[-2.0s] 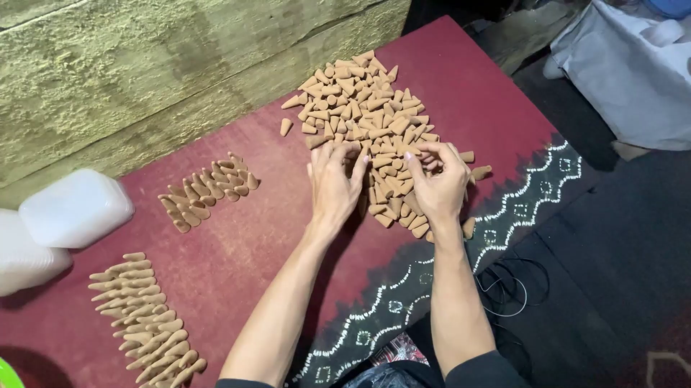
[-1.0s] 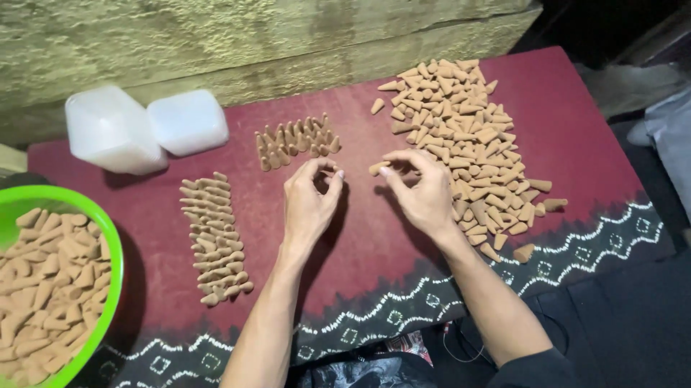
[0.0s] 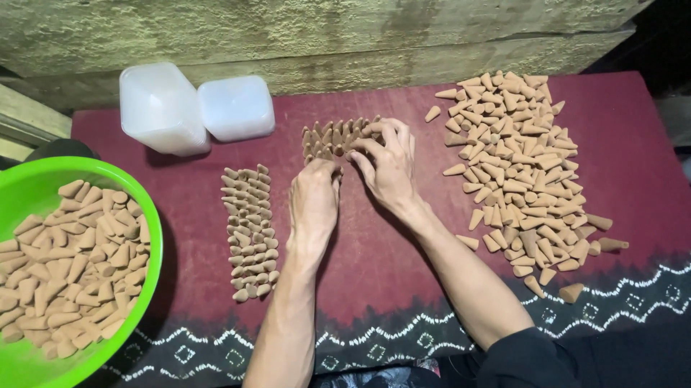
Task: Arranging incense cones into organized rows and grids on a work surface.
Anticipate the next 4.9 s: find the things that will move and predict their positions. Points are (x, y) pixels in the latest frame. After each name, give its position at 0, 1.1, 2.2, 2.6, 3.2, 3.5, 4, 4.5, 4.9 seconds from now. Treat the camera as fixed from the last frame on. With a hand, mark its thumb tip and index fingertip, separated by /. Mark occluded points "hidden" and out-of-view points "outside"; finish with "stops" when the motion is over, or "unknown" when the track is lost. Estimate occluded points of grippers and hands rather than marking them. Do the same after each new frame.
tan incense cone: (350, 154) (388, 141) (381, 152) stops
tan incense cone: (337, 169) hidden hidden hidden hidden (311, 161) stops
left hand: (338, 178)/(342, 175) (344, 158)/(343, 152) (340, 168)/(330, 138) (343, 169)/(330, 137) (358, 169)/(340, 137) (394, 176)/(386, 148) (464, 121)/(471, 111) (456, 119)/(461, 109) (463, 156)/(464, 147)
right hand: (352, 156)/(354, 149) (392, 154)/(388, 137) (381, 160)/(383, 149) (381, 161)/(384, 146) (414, 153)/(418, 129) (487, 139)/(501, 119) (478, 143)/(477, 120) (476, 136)/(487, 139) (504, 127)/(512, 113)

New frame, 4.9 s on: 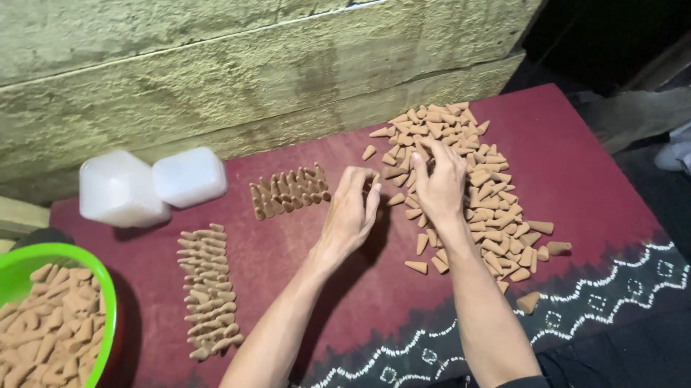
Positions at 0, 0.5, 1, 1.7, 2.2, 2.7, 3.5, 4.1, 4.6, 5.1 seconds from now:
tan incense cone: (371, 180) (253, 225) (255, 223) (256, 219) (255, 220) stops
tan incense cone: (420, 151) (341, 197) (323, 203) (322, 202) (322, 201) (325, 206) stops
left hand: (377, 187)/(378, 179) (254, 230)/(247, 222) (254, 229)/(250, 221) (254, 224)/(250, 216) (256, 230)/(242, 218) (265, 232)/(239, 217) (356, 205)/(346, 190) (400, 130)/(388, 121) (401, 130)/(395, 127) (408, 130)/(403, 122)
right hand: (415, 155)/(418, 142) (332, 206)/(331, 197) (317, 207)/(312, 197) (317, 203)/(316, 197) (318, 204)/(319, 193) (319, 209)/(324, 188) (372, 177)/(382, 164) (421, 156)/(439, 127) (406, 157)/(424, 133) (403, 159)/(422, 129)

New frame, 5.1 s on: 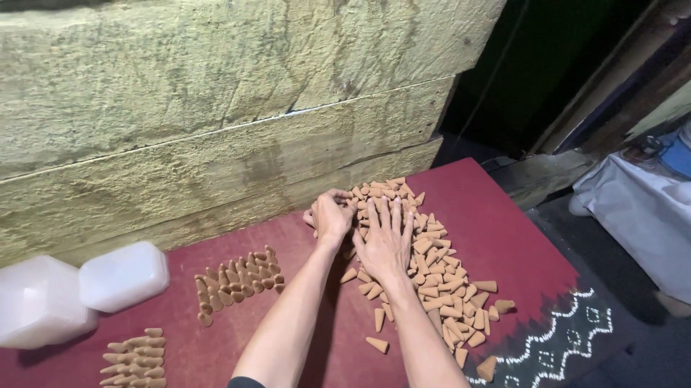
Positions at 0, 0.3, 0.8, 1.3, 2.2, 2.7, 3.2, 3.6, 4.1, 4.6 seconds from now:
tan incense cone: hidden hidden (353, 201) (341, 246) (217, 374) (223, 359) (215, 337) (208, 311) (217, 316) (213, 315)
tan incense cone: hidden hidden hidden (370, 222) (257, 323) (252, 336) (257, 320) (254, 298) (252, 304) (257, 299)
left hand: (355, 205)/(350, 198) (354, 209)/(355, 204) (346, 200)/(350, 197) (342, 251)/(349, 244) (230, 376)/(217, 365) (233, 359)/(223, 350) (222, 339)/(213, 333) (215, 315)/(209, 309) (225, 319)/(218, 319) (222, 315)/(214, 315)
right hand: (354, 232)/(368, 204) (358, 229)/(371, 208) (363, 229)/(373, 210) (367, 224)/(367, 219) (258, 331)/(255, 317) (248, 343)/(248, 330) (256, 324)/(255, 316) (256, 296)/(256, 288) (254, 305)/(251, 297) (259, 299)/(255, 293)

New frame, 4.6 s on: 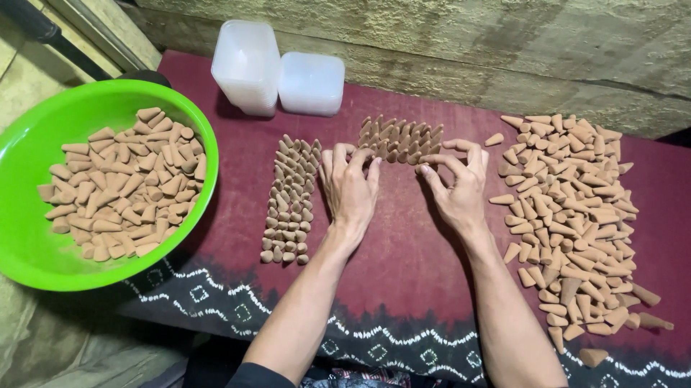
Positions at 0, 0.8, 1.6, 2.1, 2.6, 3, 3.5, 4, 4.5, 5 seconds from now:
tan incense cone: (371, 160) (367, 169) (360, 175) (368, 175) (372, 171) (373, 164) (372, 159) stops
left hand: (378, 163)/(373, 160) (379, 171)/(373, 160) (375, 183)/(356, 172) (357, 183)/(363, 178) (366, 172)/(374, 165) (372, 165)/(378, 157) (375, 163)/(377, 153) (373, 160)/(377, 149) stops
right hand: (423, 169)/(425, 161) (425, 169)/(426, 159) (422, 165)/(431, 156) (377, 192)/(371, 178) (375, 192)/(371, 174) (374, 193)/(370, 178) (374, 194)/(370, 180) (372, 195)/(369, 183) stops

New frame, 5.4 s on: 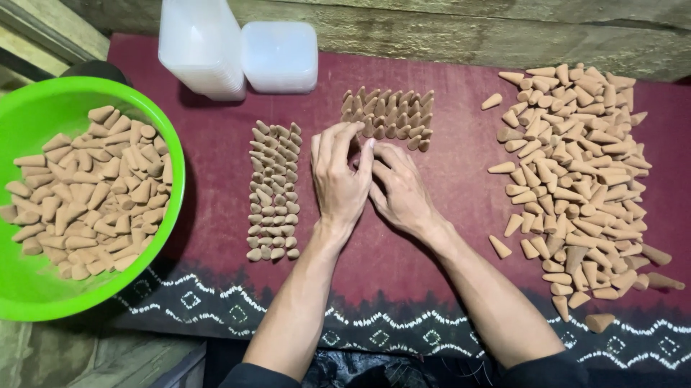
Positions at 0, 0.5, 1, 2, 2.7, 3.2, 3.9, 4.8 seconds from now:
tan incense cone: hidden (455, 148) (456, 150) (429, 144) stops
left hand: (369, 140)/(363, 127) (432, 174)/(428, 157) (423, 177)/(420, 161) (419, 182)/(409, 158) (419, 183)/(411, 157) (421, 182)/(413, 159) (424, 184)/(416, 160) (453, 221)/(450, 196)
right hand: (363, 179)/(361, 169) (469, 157)/(469, 146) (473, 163)/(477, 149) (429, 154)/(434, 145) (425, 154)/(438, 144) (427, 154)/(442, 145) (449, 165)/(464, 154) (626, 205)/(648, 198)

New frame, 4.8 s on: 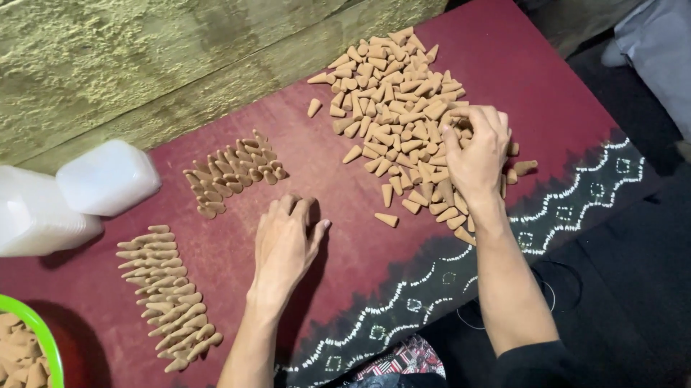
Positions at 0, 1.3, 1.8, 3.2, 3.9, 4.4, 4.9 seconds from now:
tan incense cone: hidden hidden hidden (396, 159) (261, 193) (193, 200) (210, 192)
tan incense cone: hidden hidden hidden (407, 162) (367, 175) (235, 204) (241, 188)
left hand: (325, 226)/(313, 206) (402, 176)/(393, 166) (400, 179)/(405, 154) (393, 169)/(396, 161) (274, 196)/(266, 190) (199, 201)/(190, 200) (215, 197)/(206, 196)
right hand: (446, 131)/(452, 117) (421, 173)/(428, 168) (422, 183)/(419, 169) (414, 168)/(415, 160) (370, 177)/(364, 161) (236, 206)/(236, 202) (245, 192)/(242, 187)

